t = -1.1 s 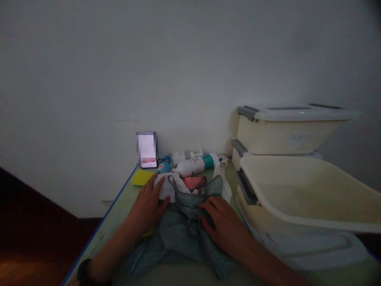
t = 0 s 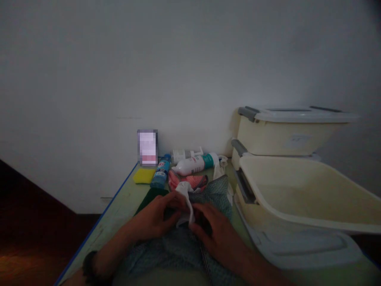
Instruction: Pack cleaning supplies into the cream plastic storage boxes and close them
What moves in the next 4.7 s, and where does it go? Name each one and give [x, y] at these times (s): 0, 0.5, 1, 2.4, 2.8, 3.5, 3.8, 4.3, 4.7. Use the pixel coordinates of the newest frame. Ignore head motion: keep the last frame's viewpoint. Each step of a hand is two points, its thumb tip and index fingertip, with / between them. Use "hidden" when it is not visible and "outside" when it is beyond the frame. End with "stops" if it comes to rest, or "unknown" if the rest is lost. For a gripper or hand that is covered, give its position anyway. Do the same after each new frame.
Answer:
white glove: [185, 203] [191, 210] [193, 207] [192, 201] [192, 198] [192, 200] [189, 199] [190, 199] [199, 196]
left hand: [183, 216]/[190, 213] [182, 203]/[184, 184] [183, 202]/[179, 197] [178, 195]/[180, 194] [179, 194]/[180, 193] [183, 170]/[185, 163] [179, 176]/[182, 164] [180, 175]/[183, 168] unknown
right hand: [193, 226]/[189, 209] [200, 222]/[192, 216] [210, 204]/[203, 205] [203, 208]/[200, 198] [203, 209]/[200, 198] [207, 210]/[202, 197] [206, 211]/[200, 198] [206, 209]/[202, 195] [215, 202]/[215, 181]

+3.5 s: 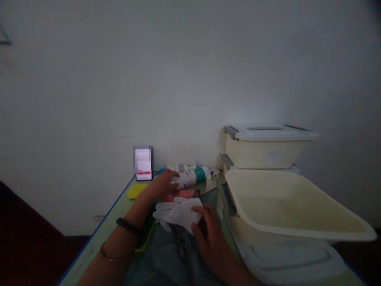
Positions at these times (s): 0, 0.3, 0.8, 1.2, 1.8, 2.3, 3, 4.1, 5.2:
white glove: [182, 214] [180, 213] [180, 213] [189, 209] [186, 191] [189, 189] [189, 189] [189, 201] [180, 225]
pink cloth with checkered trim: [186, 194] [186, 194] [186, 194] [186, 194] [186, 194] [186, 194] [186, 194] [175, 210] [179, 200]
gray-green cloth: [176, 254] [176, 254] [176, 254] [176, 254] [176, 254] [177, 249] [175, 245] [174, 259] [174, 259]
right hand: [197, 223]/[192, 210] [196, 225]/[191, 211] [196, 223]/[192, 209] [203, 215]/[203, 194] [185, 238]/[185, 217] [194, 229]/[193, 210] [189, 233]/[185, 214] [204, 211]/[200, 206] [182, 231]/[184, 217]

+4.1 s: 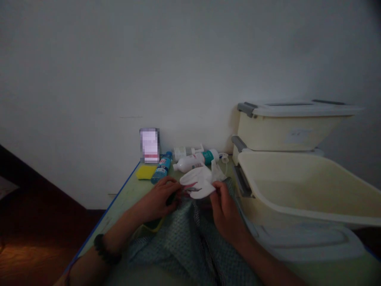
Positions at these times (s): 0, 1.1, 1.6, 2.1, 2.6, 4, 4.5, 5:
white glove: [199, 182] [189, 205] [197, 189] [192, 198] stops
pink cloth with checkered trim: [183, 191] [187, 181] [172, 195] [183, 212] [170, 185] [179, 184] [212, 171] [200, 158]
left hand: [176, 200]/[188, 189] [164, 169]/[166, 172] [150, 167]/[147, 169] [173, 184]/[172, 185] [166, 142]/[160, 143] [186, 157]/[183, 135] [165, 141]/[166, 141] [151, 127]/[158, 126]
right hand: [214, 192]/[209, 188] [191, 211]/[192, 198] [194, 208]/[196, 182] [178, 248]/[191, 201] [193, 178]/[193, 178] [206, 169]/[205, 168] [237, 116]/[235, 128] [244, 110]/[240, 118]

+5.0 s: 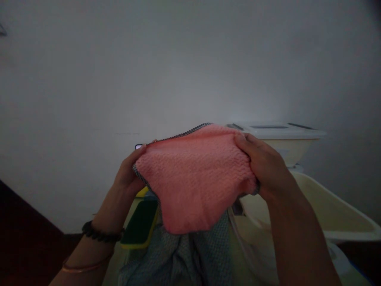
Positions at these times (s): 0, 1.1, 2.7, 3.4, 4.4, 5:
pink cloth with checkered trim: [195, 176] [214, 210] [192, 186] [198, 187] [188, 173] [176, 201]
left hand: [150, 147]/[156, 145] [197, 191]/[200, 174] [152, 142]/[157, 153] [157, 158]/[159, 151] [148, 158]/[141, 159] [157, 158]/[153, 154]
right hand: [233, 136]/[229, 142] [208, 159]/[199, 163] [223, 161]/[220, 161] [236, 143]/[234, 150] [239, 161]/[229, 158] [222, 220]/[203, 197]

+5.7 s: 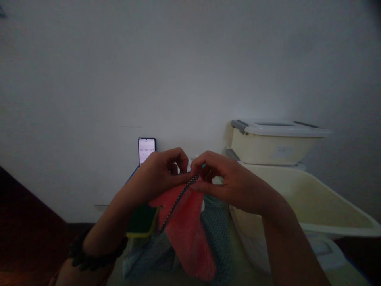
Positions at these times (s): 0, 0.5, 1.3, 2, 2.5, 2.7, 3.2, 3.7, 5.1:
pink cloth with checkered trim: [186, 221] [204, 208] [211, 214] [214, 208] [193, 202] [193, 198] [188, 198] [190, 200] [198, 208]
left hand: [194, 176]/[184, 173] [184, 171]/[180, 153] [202, 182]/[204, 187] [200, 180]/[195, 171] [177, 162]/[172, 161] [172, 163]/[168, 161] [173, 160]/[166, 159] [174, 162]/[172, 157] [192, 172]/[191, 159]
right hand: [194, 189]/[193, 178] [226, 176]/[238, 178] [212, 171]/[215, 176] [218, 155]/[220, 167] [216, 162]/[216, 172] [219, 157]/[220, 157] [208, 168]/[207, 166] [215, 161]/[209, 164] [200, 168]/[196, 168]

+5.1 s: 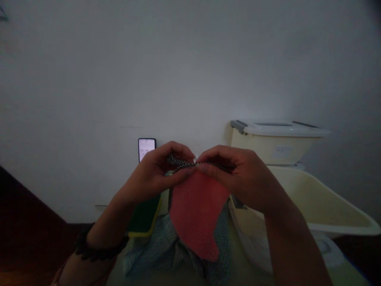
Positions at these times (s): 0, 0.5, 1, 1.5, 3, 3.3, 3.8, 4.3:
pink cloth with checkered trim: [198, 207] [213, 181] [216, 178] [215, 182] [200, 195] [197, 190] [192, 181] [191, 192]
left hand: [192, 171]/[191, 158] [197, 195]/[201, 177] [188, 196]/[188, 191] [188, 203]/[184, 202] [183, 166]/[180, 163] [179, 168]/[178, 161] [171, 150]/[158, 150] [178, 156]/[169, 154]
right hand: [199, 168]/[196, 167] [233, 133]/[231, 132] [241, 132]/[243, 133] [247, 129]/[249, 131] [197, 170]/[202, 162] [202, 162]/[203, 158] [186, 179]/[196, 179] [189, 184]/[189, 178]

